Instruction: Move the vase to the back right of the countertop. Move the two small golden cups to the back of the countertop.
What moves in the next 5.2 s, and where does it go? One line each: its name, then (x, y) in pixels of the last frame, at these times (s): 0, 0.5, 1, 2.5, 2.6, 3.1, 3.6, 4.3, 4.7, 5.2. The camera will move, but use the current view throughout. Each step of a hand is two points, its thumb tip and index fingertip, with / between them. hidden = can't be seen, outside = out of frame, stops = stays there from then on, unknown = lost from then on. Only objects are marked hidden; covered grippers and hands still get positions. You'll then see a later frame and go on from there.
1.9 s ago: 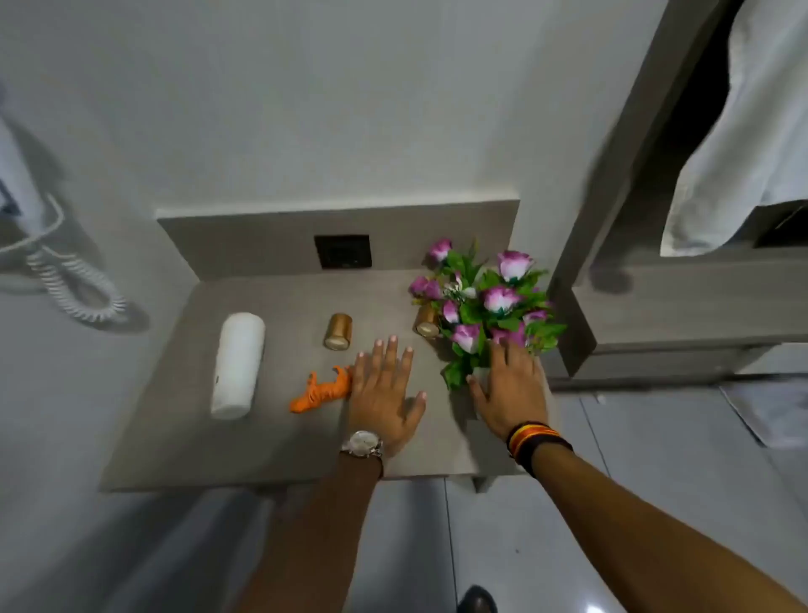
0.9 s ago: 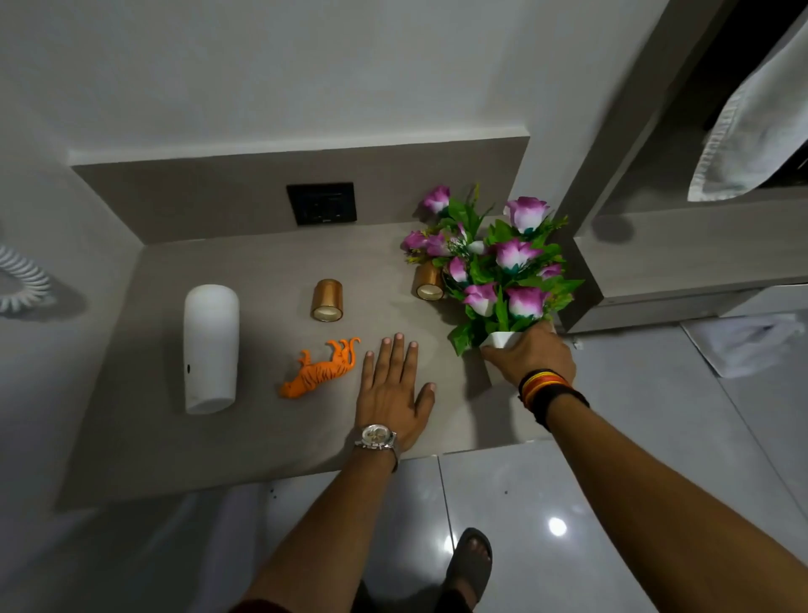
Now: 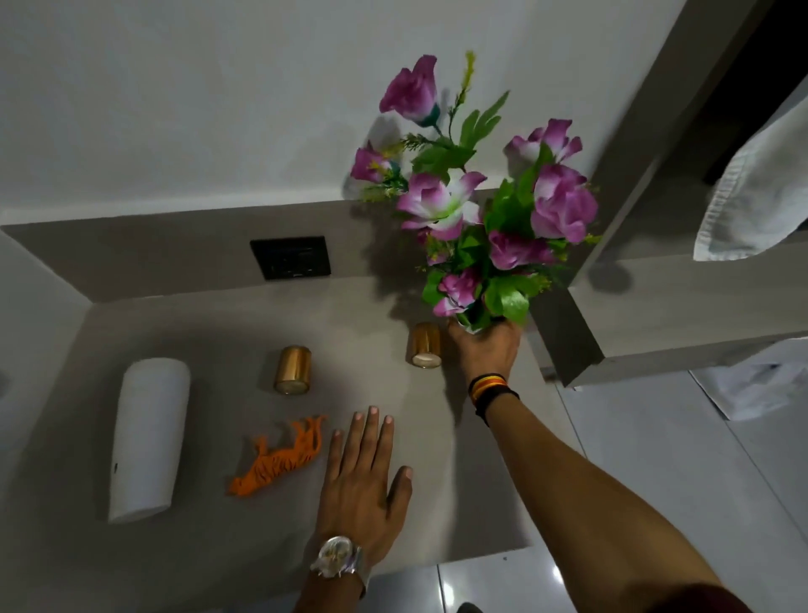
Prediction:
small golden cup: (425, 345) (425, 345) (425, 345) (353, 296) stops
orange tiger figurine: (278, 461) (278, 461) (278, 461) (278, 461) (278, 461) (278, 461) (278, 461) (272, 436) (305, 411) (357, 405)
left hand: (401, 468)/(385, 420) (402, 466)/(387, 418) (402, 465)/(384, 419) (370, 481)/(363, 432) (369, 480)/(364, 432) (347, 510)/(346, 461) (258, 513)/(259, 464) (254, 509)/(261, 460) stops
right hand: (447, 319)/(471, 316) (458, 331)/(504, 327) (455, 323)/(470, 328) (336, 301)/(362, 287) (341, 311)/(368, 286) (362, 373)/(365, 361) (295, 355)/(319, 346) (265, 465)/(280, 433) (305, 432)/(320, 418) (360, 384)/(347, 368)

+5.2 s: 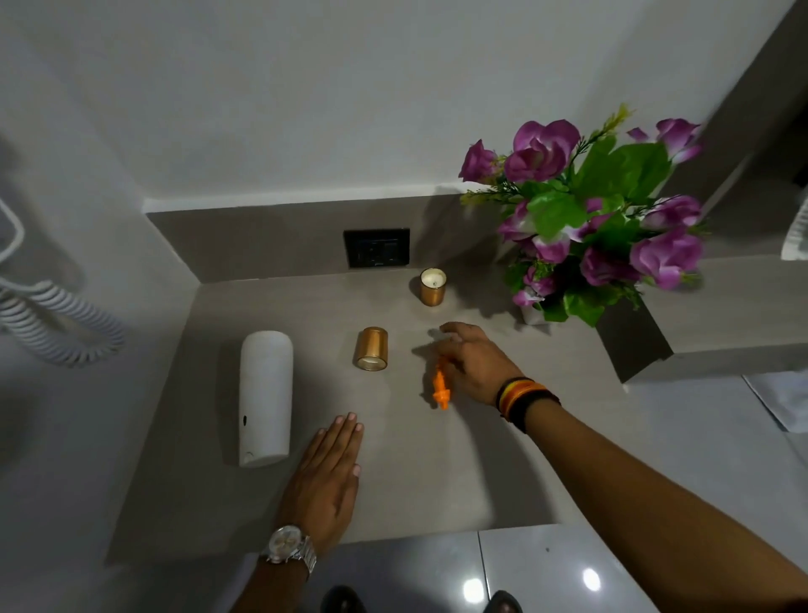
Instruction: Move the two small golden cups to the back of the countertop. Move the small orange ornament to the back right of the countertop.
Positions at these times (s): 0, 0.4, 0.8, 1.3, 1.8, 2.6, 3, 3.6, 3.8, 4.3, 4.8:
small golden cup: (371, 349) (371, 349) (371, 349) (371, 349) (385, 344) (338, 291) stops
orange tiger figurine: (441, 383) (445, 363) (482, 320) stops
white cylinder dispenser: (265, 397) (265, 397) (265, 397) (265, 397) (265, 397) (265, 397) (265, 397) (265, 397) (265, 396) (233, 334) (232, 275)
left hand: (352, 466)/(358, 424) (351, 458)/(352, 416) (348, 451)/(351, 411) (348, 450)/(350, 410) (345, 452)/(345, 414) (347, 458)/(347, 414) (343, 454)/(341, 411) (286, 492)/(242, 477) (312, 450)/(234, 432) (245, 341)/(201, 330) (240, 276)/(210, 241)
right hand: (447, 363)/(433, 349) (428, 379)/(450, 373) (476, 321)/(486, 334) (401, 368)/(438, 356) (370, 353)/(397, 337) (326, 305)/(350, 280) (334, 367)/(326, 342) (353, 421)/(367, 378) stops

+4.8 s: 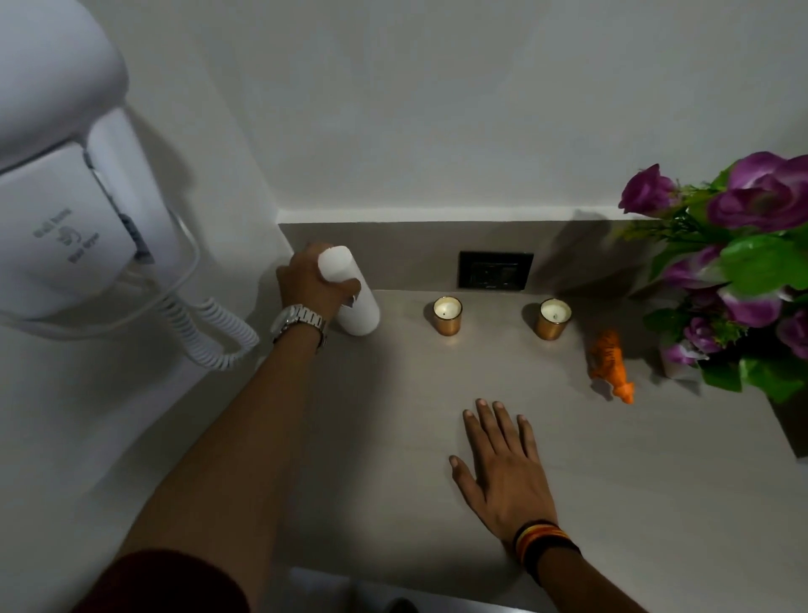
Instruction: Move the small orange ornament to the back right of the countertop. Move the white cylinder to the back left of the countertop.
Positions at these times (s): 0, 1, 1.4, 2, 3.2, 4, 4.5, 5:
white vase with pink flowers: (739, 284) (739, 284) (739, 284) (739, 284) (768, 287) (753, 269) stops
orange tiger figurine: (611, 365) (611, 365) (611, 365) (611, 365) (611, 365) (611, 365) (615, 354) (616, 345)
white cylinder dispenser: (350, 291) (323, 276) (312, 270) stops
left hand: (358, 294)/(334, 256) (359, 306)/(309, 292) (344, 294)/(297, 292) (346, 301)/(307, 311) (471, 458)/(458, 420) stops
right hand: (457, 455)/(470, 412) (456, 455)/(469, 412) (455, 456)/(469, 412) (455, 456)/(469, 412) (687, 372)/(748, 375) (681, 360)/(714, 370) (611, 357)/(623, 370) (611, 366)/(659, 355)

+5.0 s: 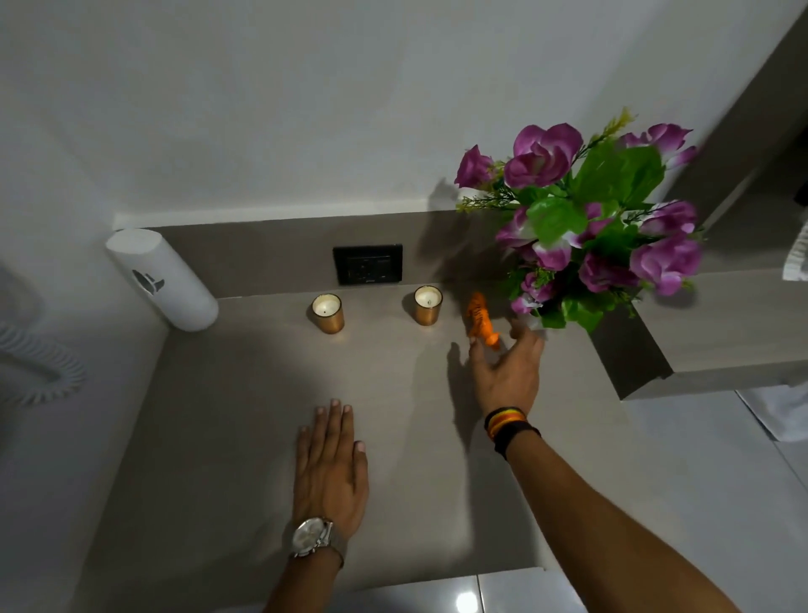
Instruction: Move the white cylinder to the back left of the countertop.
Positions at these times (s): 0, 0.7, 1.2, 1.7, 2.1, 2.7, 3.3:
small golden cup: (427, 305) (419, 294) (411, 290) stops
left hand: (355, 444)/(346, 410) (308, 436)/(298, 400) (307, 436)/(297, 399) (307, 438)/(299, 402) (307, 437)/(297, 399) (279, 400)/(252, 372) (208, 306)/(154, 312)
right hand: (474, 339)/(510, 324) (404, 307)/(427, 291) (360, 322)/(391, 304) (311, 317)/(335, 297) (321, 338)/(346, 314) (345, 452)/(364, 408) (345, 449)/(361, 408)

